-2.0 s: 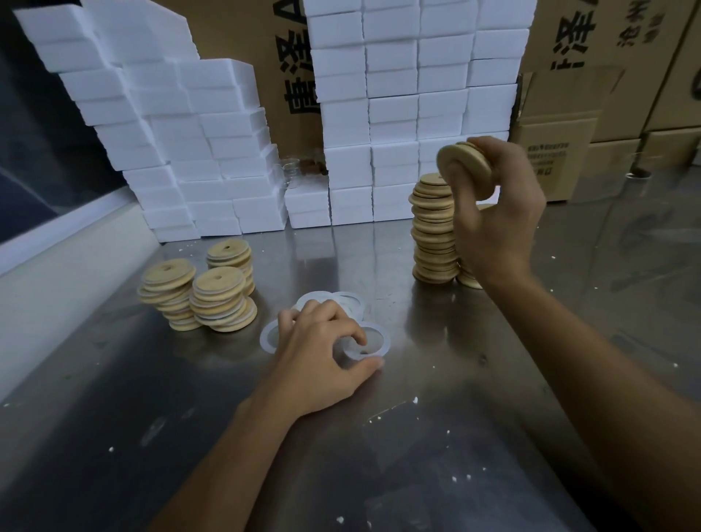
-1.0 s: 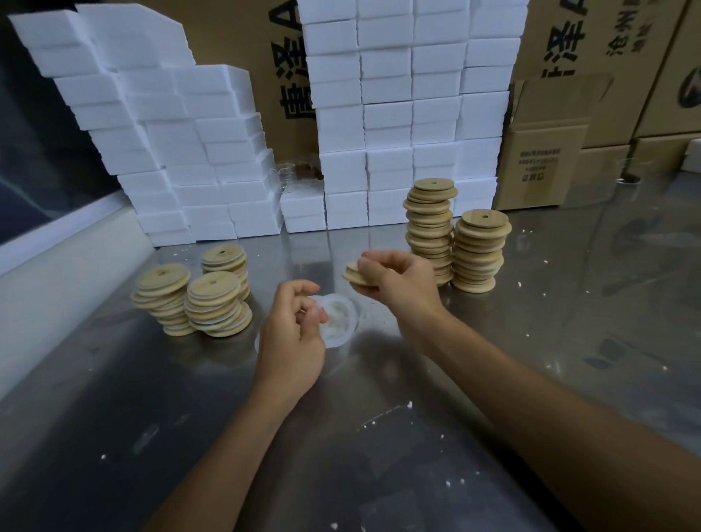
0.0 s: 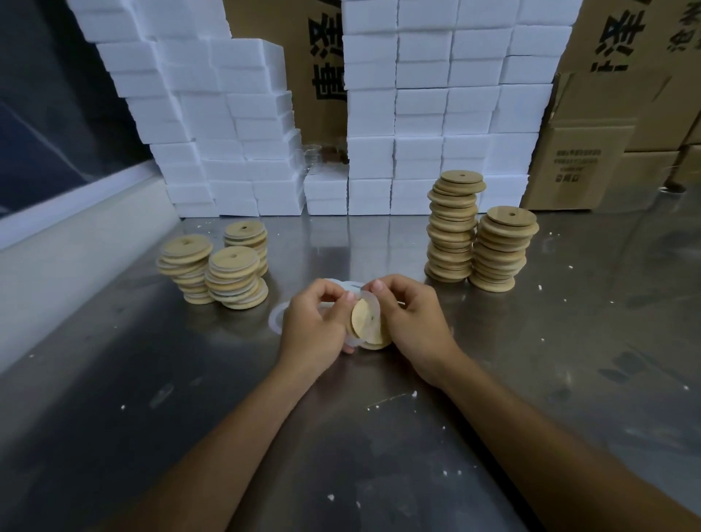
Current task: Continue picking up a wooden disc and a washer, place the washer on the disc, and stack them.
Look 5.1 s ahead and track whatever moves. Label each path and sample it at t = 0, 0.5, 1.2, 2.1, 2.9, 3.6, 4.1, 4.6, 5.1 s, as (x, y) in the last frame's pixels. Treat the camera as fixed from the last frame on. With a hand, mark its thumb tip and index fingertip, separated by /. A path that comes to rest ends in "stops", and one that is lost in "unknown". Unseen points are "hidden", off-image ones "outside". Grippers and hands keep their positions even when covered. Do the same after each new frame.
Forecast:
round wooden disc with center hole: (371, 322) (373, 314) (359, 305) (359, 308) (362, 306) (360, 301) (352, 307) (351, 306) (367, 303)
translucent white ring washer: (359, 319) (368, 314) (359, 308) (359, 313) (361, 311) (360, 305) (352, 310) (351, 310) (367, 307)
right hand: (377, 282)/(365, 296) (370, 295)/(367, 289) (373, 294)/(371, 291) (373, 295)/(372, 290) (380, 297)/(377, 291) (380, 295)/(379, 295) (366, 300)/(367, 297) (369, 304)/(371, 305) (386, 292)/(386, 295)

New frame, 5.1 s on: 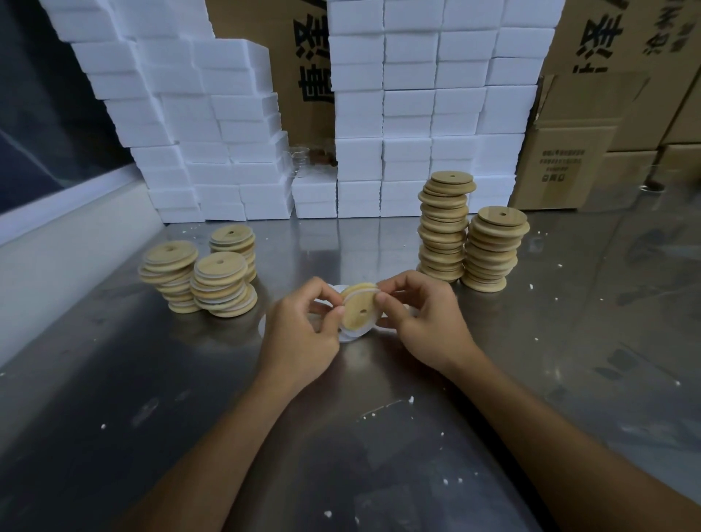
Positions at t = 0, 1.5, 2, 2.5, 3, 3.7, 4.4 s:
left hand: (339, 307)/(340, 303) (351, 303)/(347, 297) (349, 311)/(347, 303) (344, 307)/(340, 303) (354, 302)/(353, 300) (338, 303)/(334, 303) (347, 299)/(346, 303)
right hand: (378, 296)/(379, 298) (368, 301)/(364, 300) (374, 300)/(372, 299) (373, 301)/(372, 299) (369, 299)/(362, 295) (369, 302)/(369, 299) (370, 296)/(368, 298)

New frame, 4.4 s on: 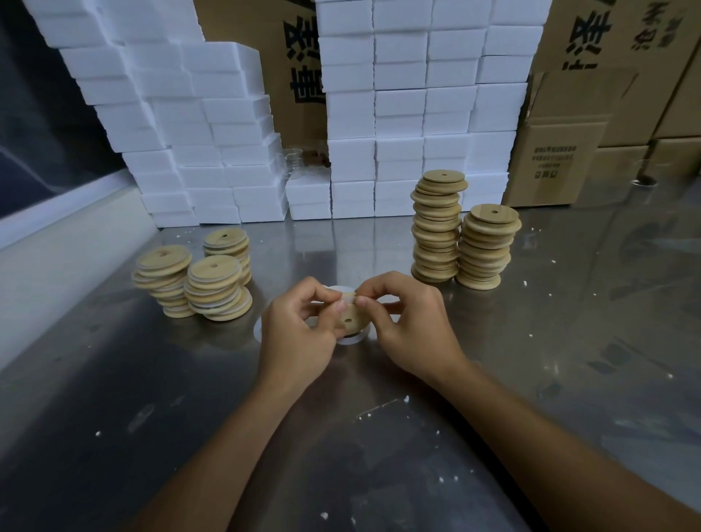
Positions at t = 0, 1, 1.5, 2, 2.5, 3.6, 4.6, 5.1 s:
round wooden disc with center hole: (349, 314) (346, 317) (342, 315) (352, 308) (224, 234) (204, 260) stops
translucent white ring washer: (349, 317) (346, 319) (342, 317) (352, 310) (224, 234) (204, 260) stops
round wooden disc with center hole: (444, 178) (444, 178) (444, 178) (444, 178) (444, 178) (444, 178) (422, 171) (402, 283)
left hand: (341, 300)/(340, 304) (338, 300)/(338, 296) (328, 301)/(326, 305) (326, 306)/(324, 312) (210, 253)/(217, 253) (332, 319)/(320, 309) (351, 328)/(327, 310) (348, 331)/(332, 323)
right hand: (364, 297)/(362, 298) (359, 301)/(357, 301) (354, 321)/(364, 314) (361, 291)/(368, 277) (373, 282)/(372, 287) (435, 236)/(434, 233) (395, 177)/(410, 164) (383, 281)/(387, 271)

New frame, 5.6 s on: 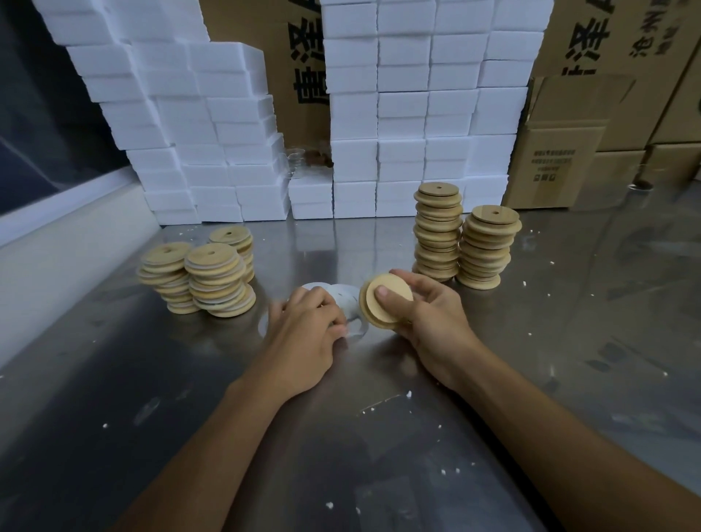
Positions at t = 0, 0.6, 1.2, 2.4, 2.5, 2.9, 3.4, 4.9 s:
round wooden disc with center hole: (386, 301) (373, 303) (362, 307) (353, 312) (353, 312) (352, 312) (355, 311) (342, 308)
translucent white ring washer: (346, 324) (348, 315) (357, 312) (353, 316) (353, 316) (352, 317) (355, 315) (340, 314)
left hand: (338, 321)/(342, 329) (326, 290)/(333, 302) (346, 301)/(338, 300) (335, 300)/(337, 303) (336, 301)/(337, 303) (336, 302)/(335, 303) (337, 307)/(338, 307) (326, 301)/(330, 297)
right hand: (378, 287)/(390, 270) (376, 279)/(366, 278) (368, 290)/(363, 284) (371, 298)/(374, 304) (371, 300)/(374, 306) (372, 301)/(373, 306) (373, 297)/(373, 297) (362, 308)/(362, 308)

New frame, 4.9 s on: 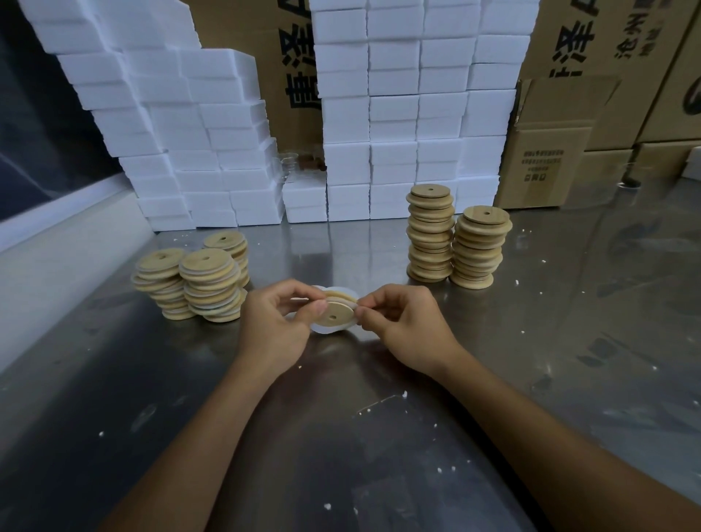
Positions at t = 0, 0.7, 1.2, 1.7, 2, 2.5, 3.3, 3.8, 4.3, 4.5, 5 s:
left hand: (321, 304)/(325, 299) (325, 306)/(325, 309) (338, 302)/(344, 302) (335, 307)/(341, 306) (330, 307)/(334, 305) (320, 305)/(320, 305) (326, 310)/(327, 308) (316, 309)/(318, 308) (343, 306)/(341, 296) (338, 308)/(340, 299) (335, 308)/(337, 300)
right hand: (357, 310)/(357, 310) (365, 303)/(367, 305) (358, 305)/(358, 303) (370, 304)/(370, 308) (363, 305)/(365, 308) (352, 315)/(360, 316) (369, 311)/(372, 318) (360, 315)/(363, 317) (365, 306)/(364, 305) stops

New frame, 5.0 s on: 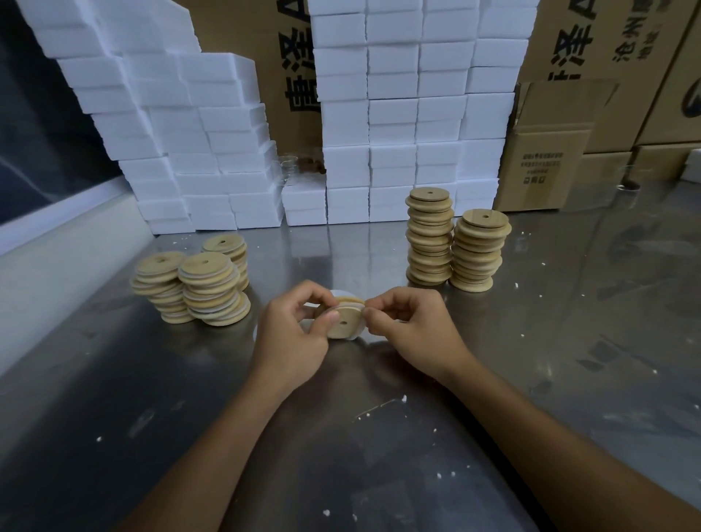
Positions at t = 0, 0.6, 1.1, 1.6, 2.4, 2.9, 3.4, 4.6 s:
round wooden disc with center hole: (345, 318) (345, 317) (346, 309) (341, 311) (352, 301) (345, 317) (353, 304) hidden
translucent white ring washer: (345, 321) (344, 320) (346, 312) (341, 315) (351, 303) (345, 319) (352, 307) hidden
left hand: (335, 312)/(336, 304) (329, 313)/(331, 305) (327, 310)/(325, 303) (322, 309)/(320, 302) (336, 308)/(325, 311) (331, 303)/(325, 303) (330, 297)/(331, 313) (229, 336)/(219, 335)
right hand: (368, 311)/(365, 312) (370, 311)/(368, 314) (370, 304)/(370, 310) (366, 307)/(364, 312) (363, 310)/(371, 291) (359, 307)/(366, 308) (367, 300)/(374, 300) (404, 280)/(401, 289)

